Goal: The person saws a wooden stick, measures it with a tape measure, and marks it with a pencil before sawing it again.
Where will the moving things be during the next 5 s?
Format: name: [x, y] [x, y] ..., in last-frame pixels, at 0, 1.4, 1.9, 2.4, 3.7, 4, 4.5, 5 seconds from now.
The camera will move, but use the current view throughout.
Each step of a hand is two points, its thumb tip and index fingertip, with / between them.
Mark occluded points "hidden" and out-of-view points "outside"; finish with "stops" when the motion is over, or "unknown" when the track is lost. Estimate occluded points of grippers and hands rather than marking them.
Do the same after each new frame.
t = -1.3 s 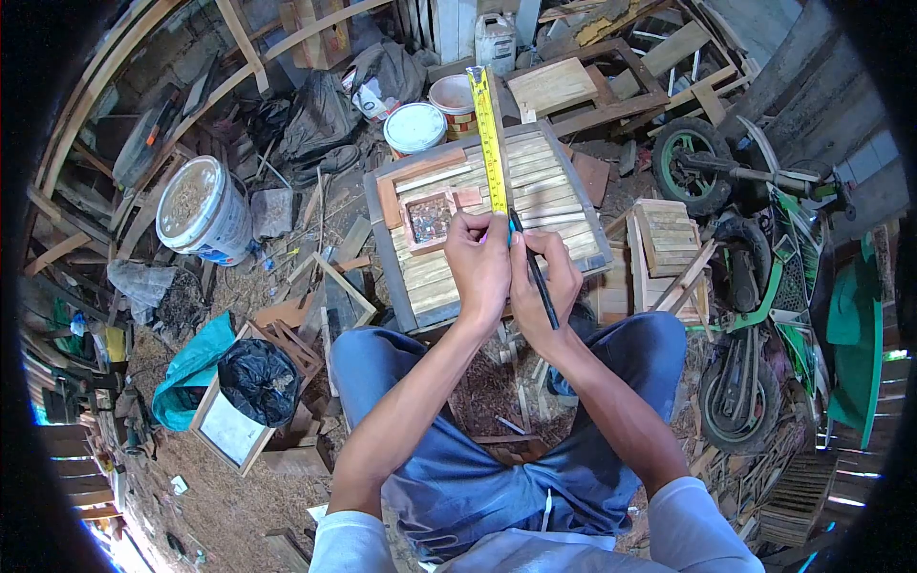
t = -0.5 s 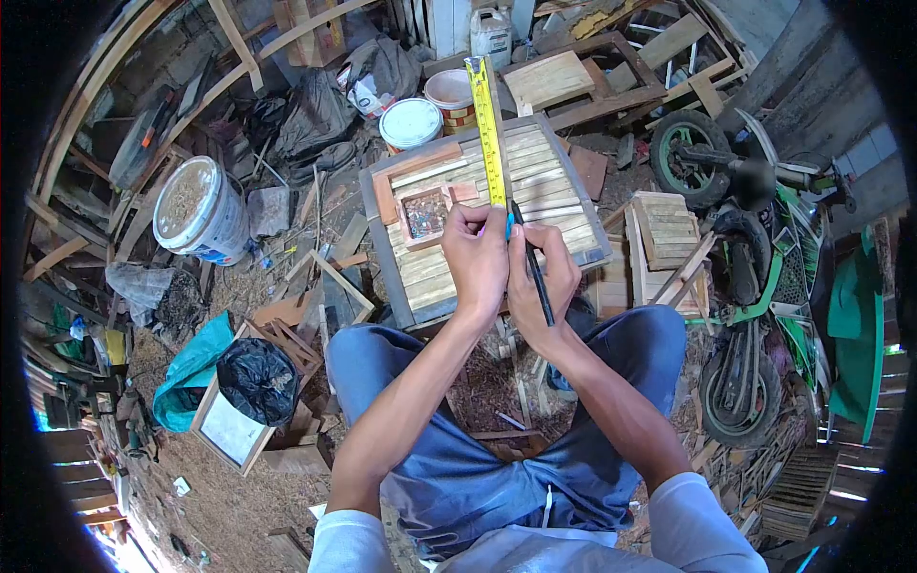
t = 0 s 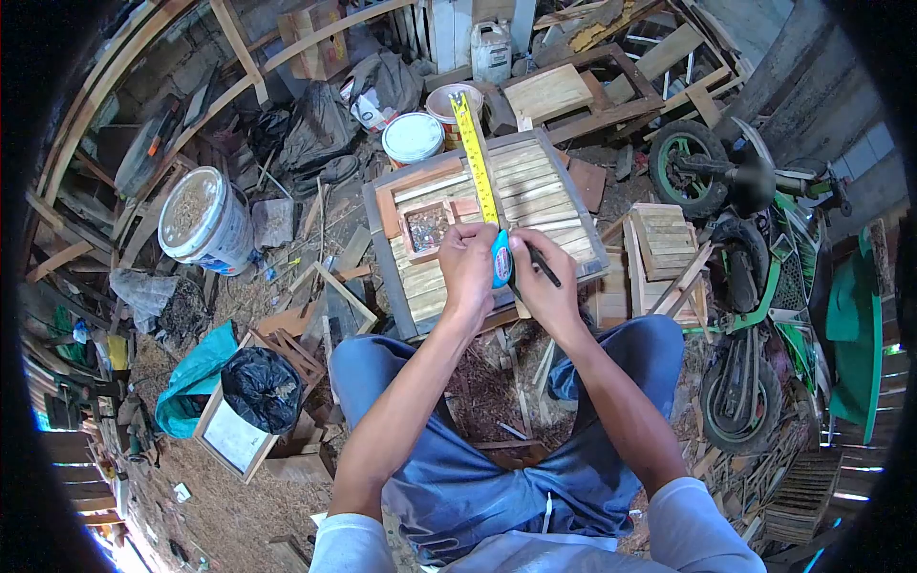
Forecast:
pink tape measure: [499, 261] [476, 298] [441, 292] stops
black pencil: [542, 264] [572, 258] [579, 245] [583, 237] [586, 250] stops
thin wooden stick: [499, 215] [514, 242] [536, 244] [529, 241] [530, 250] stops
left hand: [490, 223]/[486, 228] [483, 287]/[480, 272] [524, 251]/[523, 241] [534, 250]/[524, 239] [538, 260]/[518, 245] stops
right hand: [518, 240]/[518, 235] [557, 257]/[554, 249] [566, 241]/[562, 235] [556, 243]/[558, 236] [556, 254]/[563, 244] stops

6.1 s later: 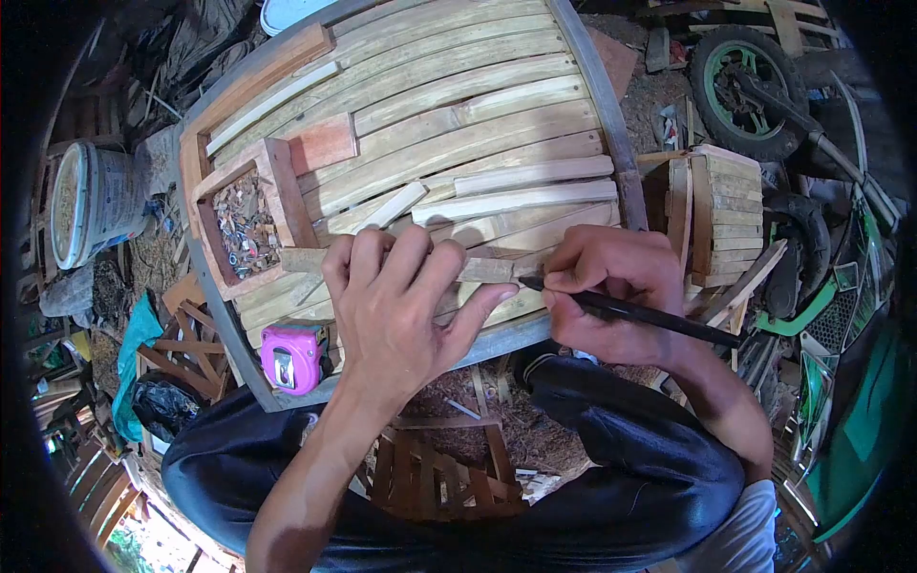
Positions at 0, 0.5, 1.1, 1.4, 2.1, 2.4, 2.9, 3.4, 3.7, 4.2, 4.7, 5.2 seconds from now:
black pencil: [630, 312] [632, 310] [629, 301] [630, 301] [718, 90] [680, 168] [440, 135] [316, 232] stops
thin wooden stick: [479, 269] [479, 269] [479, 269] [480, 270] [503, 277] [344, 333] [298, 159] [756, 328] [633, 238] stops
hand saw with brown handle: hidden hidden hidden hidden hidden hidden hidden hidden hidden [696, 462] [579, 340] [616, 372]
left hand: [497, 294]/[450, 256] [497, 294]/[449, 260] [498, 294]/[450, 262] [497, 294]/[450, 259] [483, 297]/[454, 269] [243, 364]/[238, 328] [280, 290]/[292, 271] [636, 408]/[638, 368] [567, 281]/[569, 248] [712, 436]/[723, 424] [595, 351]/[607, 345] [628, 382]/[636, 379]
right hand: [546, 302]/[574, 290] [551, 300]/[565, 292] [550, 288]/[573, 276] [548, 284]/[574, 274] [693, 223]/[669, 195] [633, 398]/[659, 275] [401, 275]/[421, 222] [801, 481]/[804, 443] [747, 416]/[768, 366] [778, 459]/[781, 437] [603, 384]/[614, 372] [639, 415]/[649, 403]

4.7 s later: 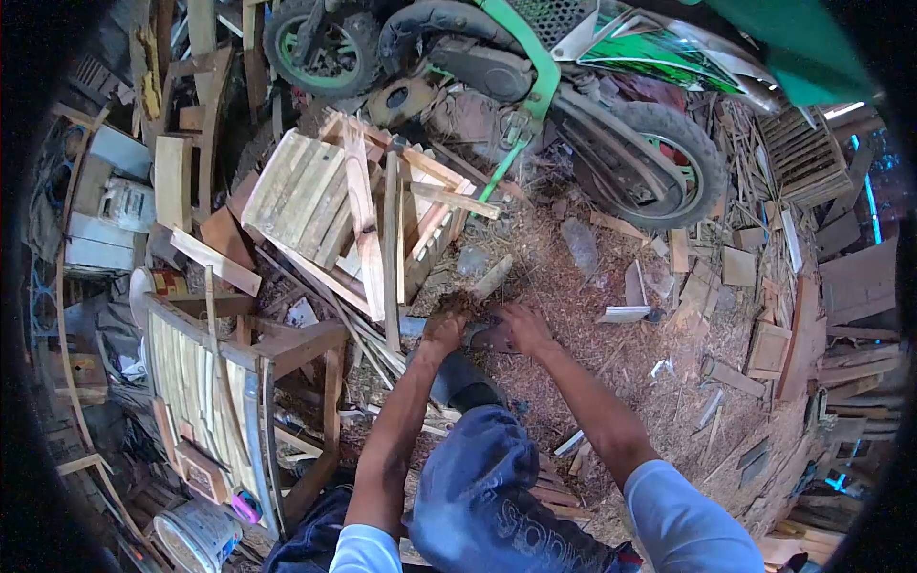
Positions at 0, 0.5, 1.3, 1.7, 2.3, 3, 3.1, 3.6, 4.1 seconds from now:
thin wooden stick: [221, 365] [221, 365] [221, 365] [221, 365] [221, 365] [214, 376] [213, 387] [226, 369] [225, 348]
hand saw with brown handle: [456, 331] [494, 319] [214, 373] [177, 425] [147, 434] [165, 347] [164, 365] [188, 360] [230, 363]
left hand: [463, 327]/[472, 310] [487, 325]/[495, 312] [172, 396]/[162, 376] [188, 466]/[181, 436] [146, 455]/[151, 442] [220, 406]/[210, 397] [218, 420]/[210, 411] [218, 387]/[215, 379] [216, 370]/[217, 371]
right hand: [505, 336]/[502, 317] [561, 318]/[559, 298] [406, 323]/[387, 246] [238, 455]/[232, 432] [195, 498]/[186, 478] [228, 405]/[270, 404] [236, 427]/[278, 425] [248, 418]/[293, 420] [269, 414]/[302, 409]

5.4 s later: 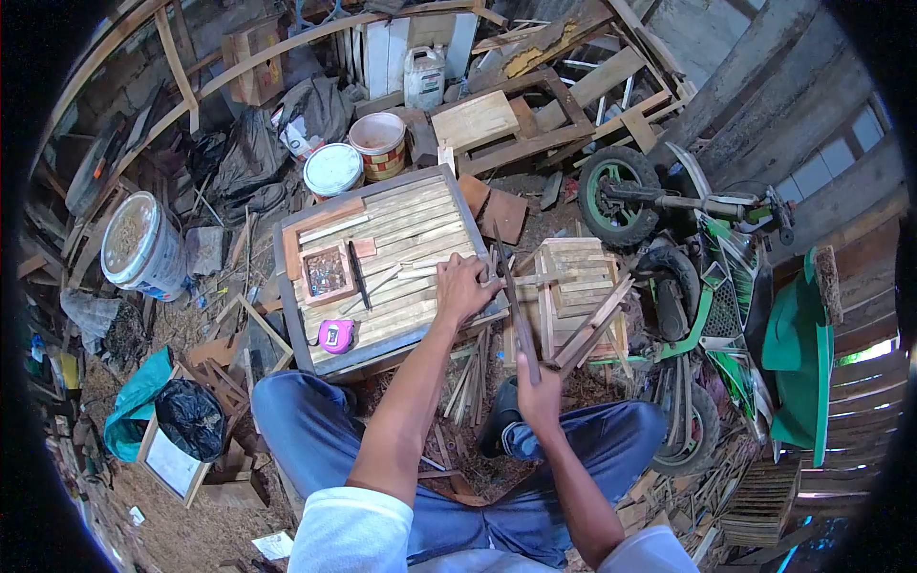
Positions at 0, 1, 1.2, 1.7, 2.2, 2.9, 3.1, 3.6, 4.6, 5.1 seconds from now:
hand saw with brown handle: [517, 312] [524, 340] [518, 315] [518, 309] [522, 319] [512, 284] [527, 349] stops
right hand: [521, 356]/[524, 385] [529, 394]/[532, 421] [522, 361]/[525, 388] [522, 349]/[525, 373] [526, 361]/[530, 384] [517, 319]/[522, 346] [533, 397]/[537, 416] [529, 384]/[534, 402] [532, 386]/[536, 403] [534, 393]/[538, 411]

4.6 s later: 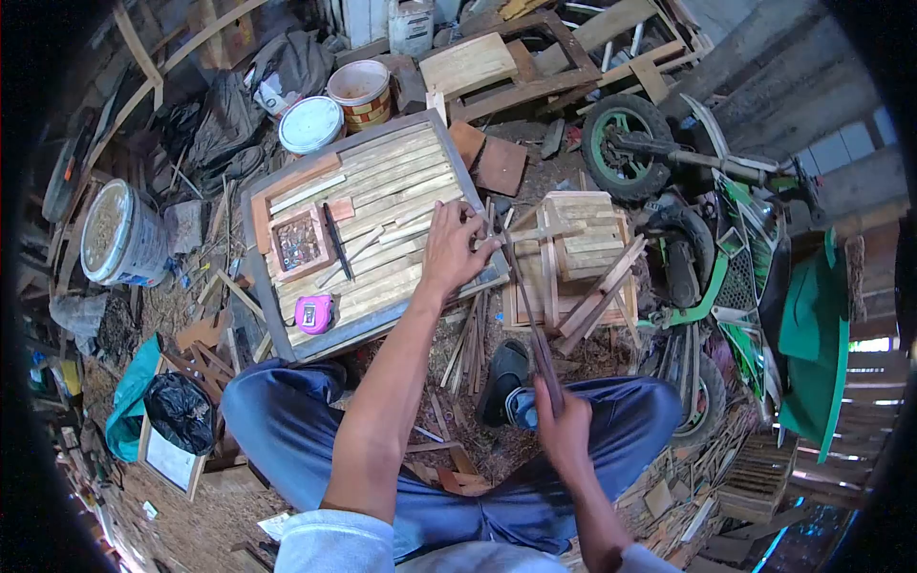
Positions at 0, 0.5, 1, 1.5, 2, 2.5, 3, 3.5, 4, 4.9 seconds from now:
hand saw with brown handle: [533, 322] [533, 320] [531, 317] [531, 309] [532, 306] [531, 303] [530, 299] [528, 294] [526, 282] [557, 288]
right hand: [536, 371]/[541, 388] [538, 380]/[543, 397] [538, 367]/[541, 387] [538, 362]/[543, 382] [538, 356]/[542, 377] [538, 356]/[542, 378] [538, 350]/[542, 370] [538, 349]/[541, 365] [533, 329]/[534, 344] [571, 343]/[581, 369]

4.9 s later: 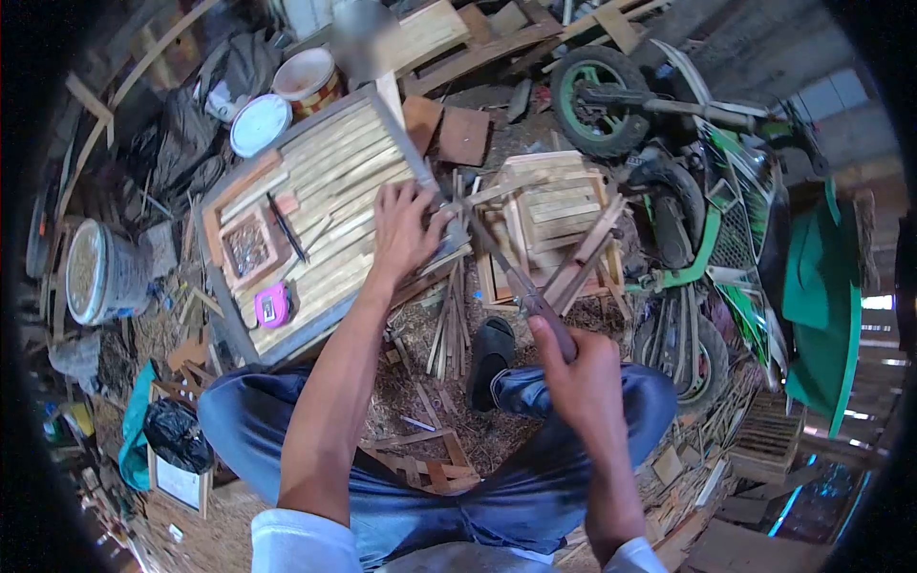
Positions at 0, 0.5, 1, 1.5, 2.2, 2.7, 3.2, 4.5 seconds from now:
thin wooden stick: [466, 202] [462, 202] [462, 207] [458, 207] [473, 202] [459, 206] [459, 207] [464, 228]
hand saw with brown handle: [509, 268] [495, 271] [502, 294] [500, 294] [463, 208] [474, 224] [467, 216] [478, 222]
right hand: [530, 333]/[548, 359] [513, 336]/[524, 341] [530, 376]/[529, 376] [528, 389]/[528, 388] [481, 266]/[485, 284] [504, 293]/[509, 311] [491, 285]/[493, 292] [482, 256]/[485, 272]

